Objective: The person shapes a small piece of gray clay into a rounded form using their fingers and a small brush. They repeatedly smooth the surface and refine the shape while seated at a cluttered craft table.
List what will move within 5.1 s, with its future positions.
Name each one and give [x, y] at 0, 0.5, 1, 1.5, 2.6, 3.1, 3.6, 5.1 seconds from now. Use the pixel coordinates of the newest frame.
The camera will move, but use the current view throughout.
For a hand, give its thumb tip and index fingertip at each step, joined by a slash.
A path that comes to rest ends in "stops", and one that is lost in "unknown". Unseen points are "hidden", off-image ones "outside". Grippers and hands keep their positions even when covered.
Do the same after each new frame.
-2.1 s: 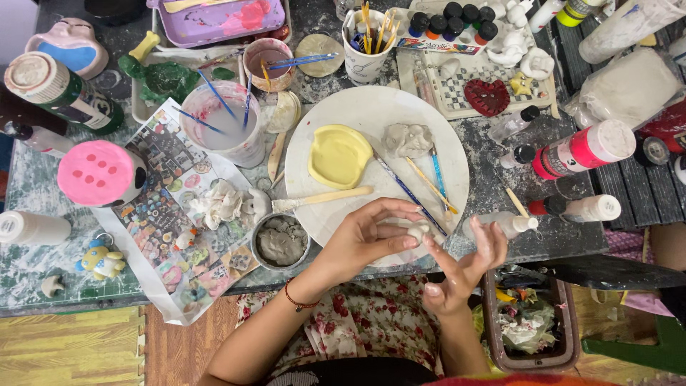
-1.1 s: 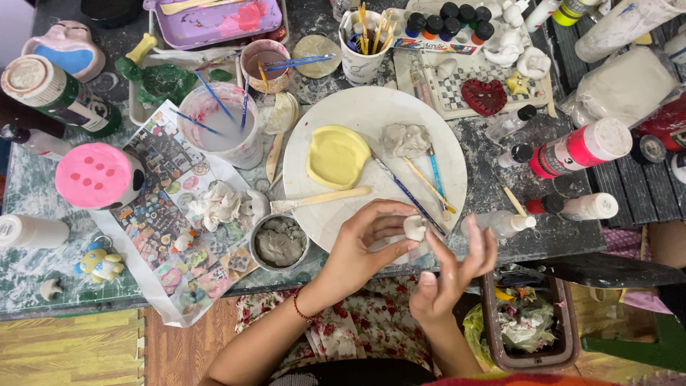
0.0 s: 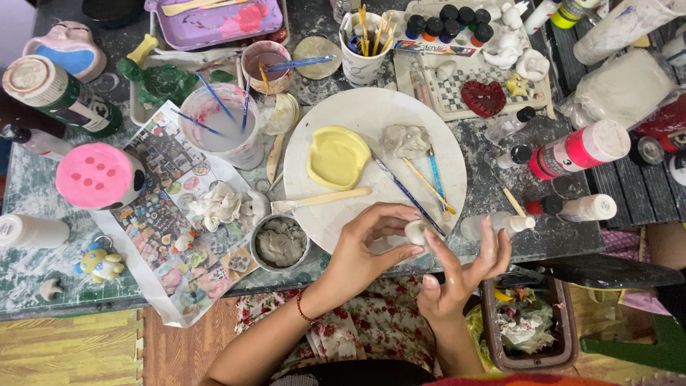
small rounded gray clay piece: [417, 233] [418, 234] [421, 234] [420, 236] [419, 243] [424, 250] [423, 247] [416, 233]
left hand: [417, 252]/[414, 213] [415, 254]/[413, 211] [414, 251]/[414, 211] [410, 248]/[413, 210] [413, 262]/[417, 223] [414, 267]/[421, 225] [411, 263]/[417, 218] [402, 233]/[416, 220]
right hand: [431, 276]/[430, 234] [451, 280]/[427, 237] [471, 273]/[446, 229] [451, 276]/[435, 234] [448, 266]/[428, 246] [453, 270]/[428, 254] [457, 276]/[431, 245] [414, 297]/[417, 256]

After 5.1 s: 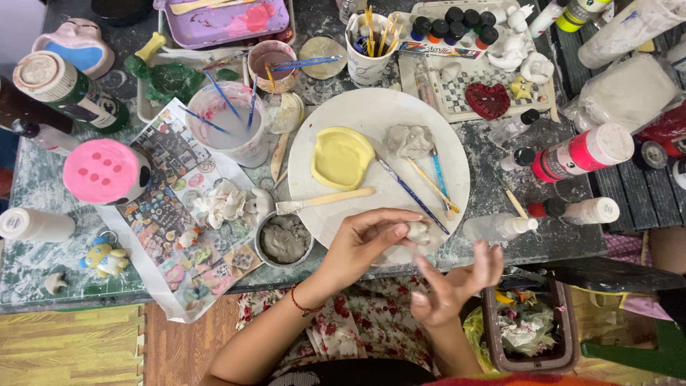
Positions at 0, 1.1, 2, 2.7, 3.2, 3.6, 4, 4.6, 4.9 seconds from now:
small rounded gray clay piece: [418, 232] [385, 213] stops
left hand: [404, 232]/[418, 219] [386, 229]/[390, 199] stops
right hand: [416, 295]/[419, 255] [422, 163]/[425, 150] [435, 161]/[433, 152] [456, 211]/[455, 202] [477, 230]/[472, 229] [468, 234]/[459, 233] [464, 228]/[455, 223] [457, 228]/[456, 228] [461, 237]/[455, 225]

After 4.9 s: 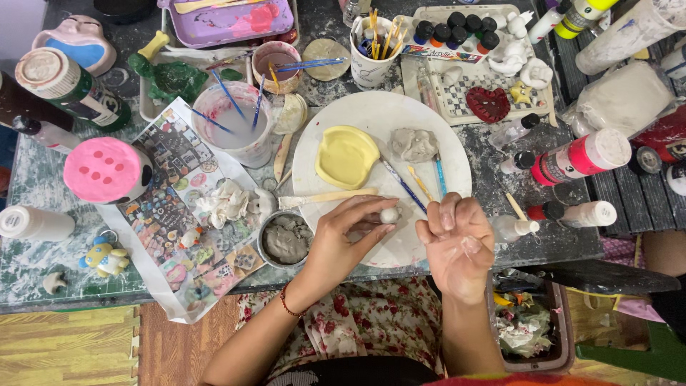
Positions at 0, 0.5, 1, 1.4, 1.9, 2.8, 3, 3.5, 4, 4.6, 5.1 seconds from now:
small rounded gray clay piece: [389, 216] [389, 220] [386, 222] [393, 227] [398, 232] [412, 246] [415, 250] [421, 256] [423, 257] [426, 264] [428, 263]
left hand: [391, 232]/[394, 202] [390, 234]/[394, 209] [388, 234]/[390, 209] [397, 240]/[398, 216] [402, 246]/[403, 221] [408, 265]/[407, 227] [412, 268]/[414, 234] [416, 275]/[418, 240] [417, 274]/[420, 241] [420, 281]/[424, 247] [420, 280]/[424, 244]
right hand: [466, 239]/[460, 228] [499, 276]/[487, 272] [463, 249]/[455, 226] [463, 250]/[453, 241] [448, 246]/[440, 242] [434, 262]/[440, 254] [430, 263]/[436, 254] [433, 264]/[443, 256] [434, 264]/[460, 250] [434, 274]/[462, 246] [440, 267]/[466, 251]

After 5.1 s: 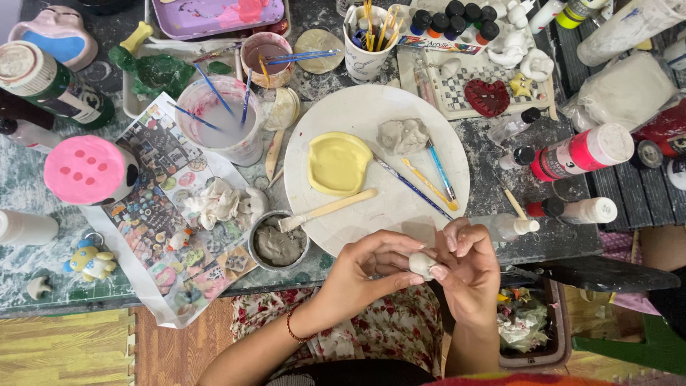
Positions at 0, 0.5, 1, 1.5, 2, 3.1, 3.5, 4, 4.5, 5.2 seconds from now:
small rounded gray clay piece: [422, 265] [404, 234] [414, 226] [418, 238] [420, 242] [420, 239] [420, 238] [414, 229] stops
yellow sculpting tool: [430, 184] [430, 184] [461, 178] [498, 235] [490, 229] [491, 225] [497, 223] [462, 276] [462, 271] [460, 279]
left hand: [414, 282]/[418, 245] [401, 256]/[405, 222] [401, 231]/[408, 196] [405, 230]/[418, 212] [408, 230]/[421, 214] [408, 237]/[420, 214] [409, 235]/[419, 213] [405, 239]/[406, 201] [406, 242]/[405, 202] [411, 245]/[404, 202]
right hand: [434, 268]/[460, 252] [436, 199]/[439, 186] [456, 189]/[467, 179] [499, 235]/[499, 231] [488, 230]/[488, 222] [494, 223]/[491, 219] [500, 223]/[499, 222] [466, 281]/[481, 275] [467, 274]/[482, 271] [463, 280]/[465, 278]

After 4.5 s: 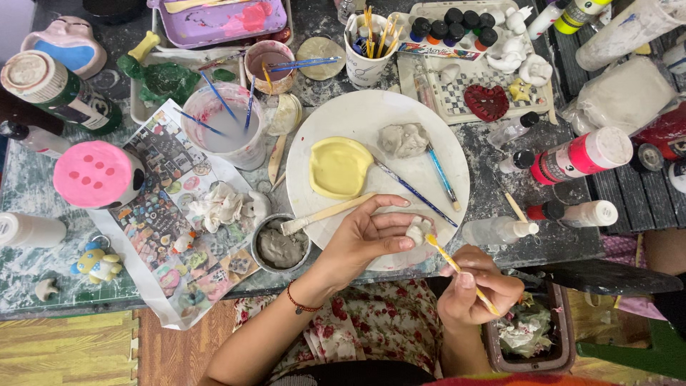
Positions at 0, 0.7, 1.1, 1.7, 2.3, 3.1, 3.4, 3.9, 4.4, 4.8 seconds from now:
yellow sculpting tool: [462, 274] [458, 283] [465, 282] [467, 267] [469, 271] [454, 269] [443, 275] [441, 276] [474, 272] [429, 280]
left hand: [407, 245]/[406, 205] [412, 249]/[405, 205] [411, 249]/[406, 207] [408, 247]/[410, 205] [409, 244]/[414, 206] [402, 226]/[424, 206] [402, 226]/[423, 205] [402, 226]/[421, 203] [395, 216]/[422, 203] [394, 219]/[421, 202]
right hand: [468, 278]/[482, 274] [463, 283]/[466, 282] [468, 280]/[483, 275] [473, 262]/[484, 262] [475, 269]/[486, 270] [456, 268]/[474, 271] [441, 271]/[453, 277] [439, 271]/[456, 279] [476, 273]/[490, 273] [425, 280]/[435, 282]

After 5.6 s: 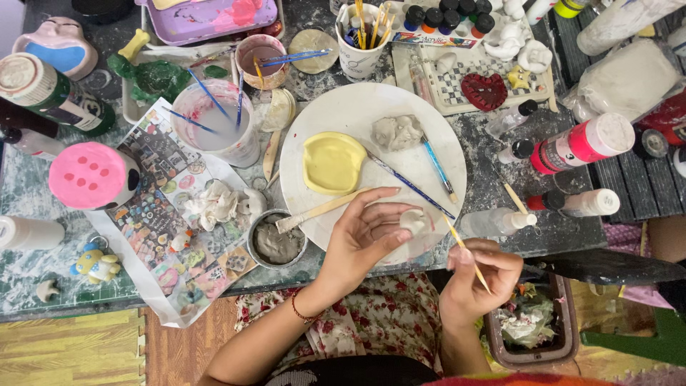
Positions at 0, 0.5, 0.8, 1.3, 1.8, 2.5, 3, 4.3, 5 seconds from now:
small rounded gray clay piece: [414, 222] [372, 218] [377, 223] [387, 236] [388, 234] [384, 230] [381, 230] [370, 224] [370, 246]
yellow sculpting tool: [467, 255] [403, 194] [407, 210] [407, 210] [407, 210] [407, 210] [407, 210] [407, 210] hidden
left hand: [405, 238]/[395, 191] [367, 219]/[375, 170] [366, 228]/[377, 178] [372, 239]/[381, 196] [370, 236]/[379, 194] [367, 230]/[376, 198] [371, 239]/[368, 198] [356, 215]/[364, 185] [362, 225]/[379, 204]
right hand: [465, 253]/[483, 255] [414, 224]/[418, 215] [390, 249]/[412, 227] [383, 250]/[397, 236] [421, 240]/[409, 225] [393, 271]/[399, 231] [392, 278]/[394, 240] [396, 274]/[410, 237] [376, 250]/[372, 223]

